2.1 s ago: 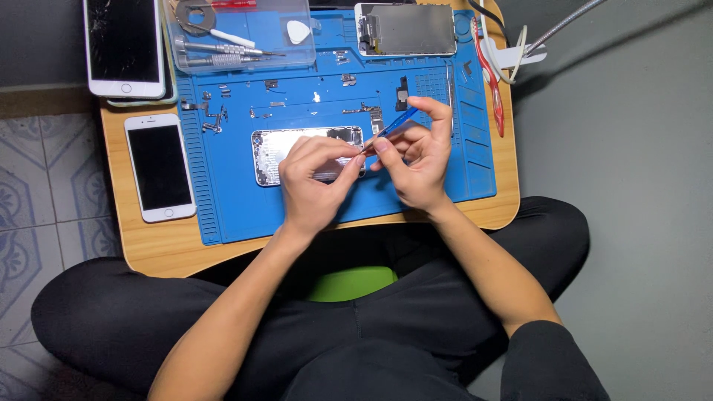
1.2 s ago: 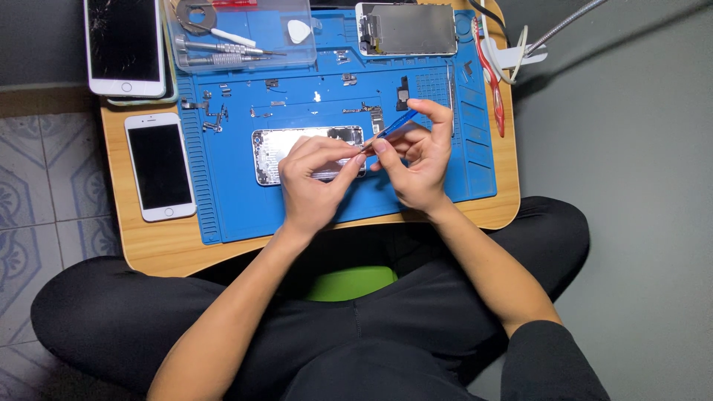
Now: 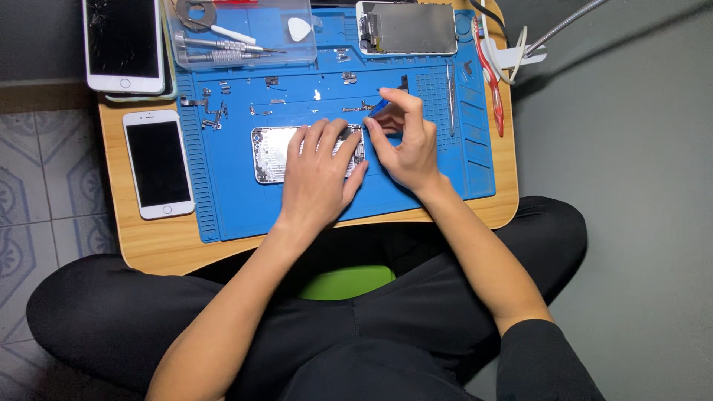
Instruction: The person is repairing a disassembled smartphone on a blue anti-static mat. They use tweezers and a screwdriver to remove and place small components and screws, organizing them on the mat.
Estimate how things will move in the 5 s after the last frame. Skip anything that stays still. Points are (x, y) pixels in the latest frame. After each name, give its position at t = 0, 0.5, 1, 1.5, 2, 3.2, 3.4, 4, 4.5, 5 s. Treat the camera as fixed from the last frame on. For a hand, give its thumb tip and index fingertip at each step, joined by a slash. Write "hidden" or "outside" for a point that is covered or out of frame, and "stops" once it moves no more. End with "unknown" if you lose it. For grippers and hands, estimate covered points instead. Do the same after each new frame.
blue-handled screwdriver: (375, 111) (372, 114) (367, 113) (364, 113) (358, 113) (364, 108) (361, 112) (390, 101) (462, 115) (451, 113)
right hand: (370, 118)/(383, 92) (366, 120)/(376, 96) (366, 114)/(369, 96) (361, 103)/(361, 97) (351, 105)/(357, 100) (357, 105)/(365, 99) (354, 107)/(368, 114) (379, 103)/(402, 76) (447, 106)/(455, 109) (442, 107)/(440, 108)

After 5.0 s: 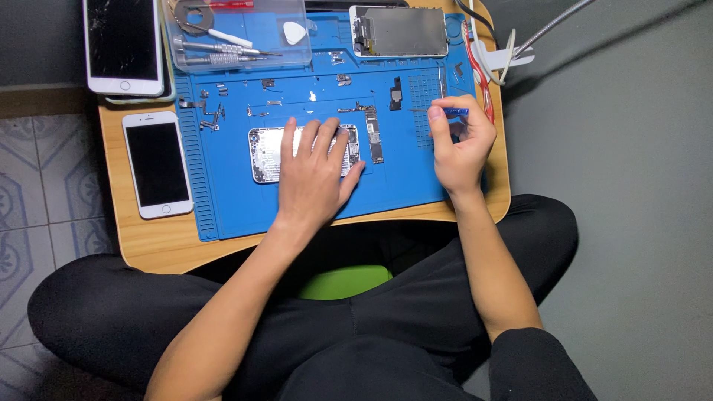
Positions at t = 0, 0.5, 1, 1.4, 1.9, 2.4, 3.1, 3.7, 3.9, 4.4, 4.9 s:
blue-handled screwdriver: (442, 111) (397, 84) (272, 13) (231, 13) (246, 18) stops
metal tweezers: (442, 87) (442, 87) (442, 87) (442, 87) (442, 87) (442, 87) (444, 143) (452, 147) (449, 148) stops
left hand: (362, 160)/(345, 135) (367, 165)/(347, 139) (375, 169)/(348, 135) (364, 168)/(349, 143) (372, 164)/(349, 125) (369, 166)/(351, 132) stops
right hand: (434, 106)/(432, 107) (391, 84)/(390, 71) (271, 14)/(265, 13) (238, 15)/(234, 8) (361, 15)/(361, 16) (446, 80)/(453, 77) (434, 144)/(439, 123) (429, 145)/(427, 146) (426, 147)/(423, 150) stops

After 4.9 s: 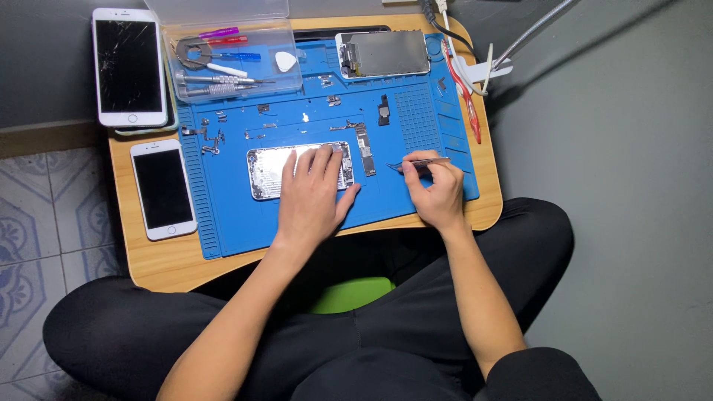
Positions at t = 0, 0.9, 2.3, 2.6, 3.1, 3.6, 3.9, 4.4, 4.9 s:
metal tweezers: (420, 163) (421, 162) (392, 137) (380, 131) (375, 134) stops
right hand: (408, 160)/(406, 163) (410, 160)/(407, 163) (377, 135)/(374, 138) (367, 132)/(363, 134) (361, 136)/(357, 139) stops

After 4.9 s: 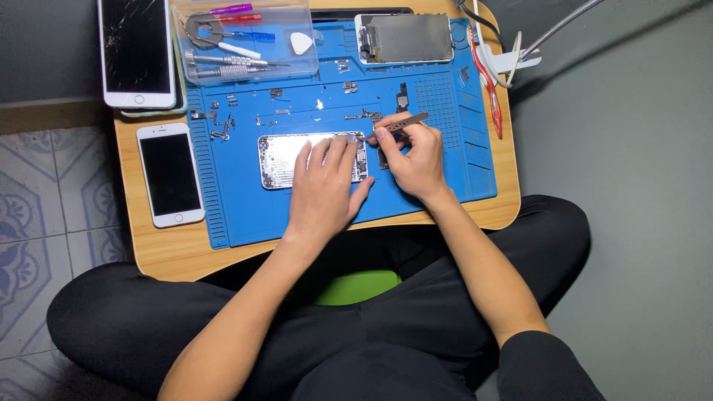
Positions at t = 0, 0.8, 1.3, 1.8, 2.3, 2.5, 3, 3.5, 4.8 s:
blue-handled screwdriver: (250, 36) (250, 36) (250, 36) (250, 36) (250, 36) (250, 36) (264, 36) (392, 106) (368, 121)
metal tweezers: (394, 127) (440, 117) (460, 97) (451, 100) (447, 103) stops
right hand: (379, 127)/(374, 130) (422, 111)/(419, 105) (456, 95)/(455, 85) (448, 105)/(447, 91) (374, 66)/(368, 63) (290, 41)/(287, 36) (282, 40)/(280, 35) (388, 107)/(395, 85) (363, 127)/(374, 103)

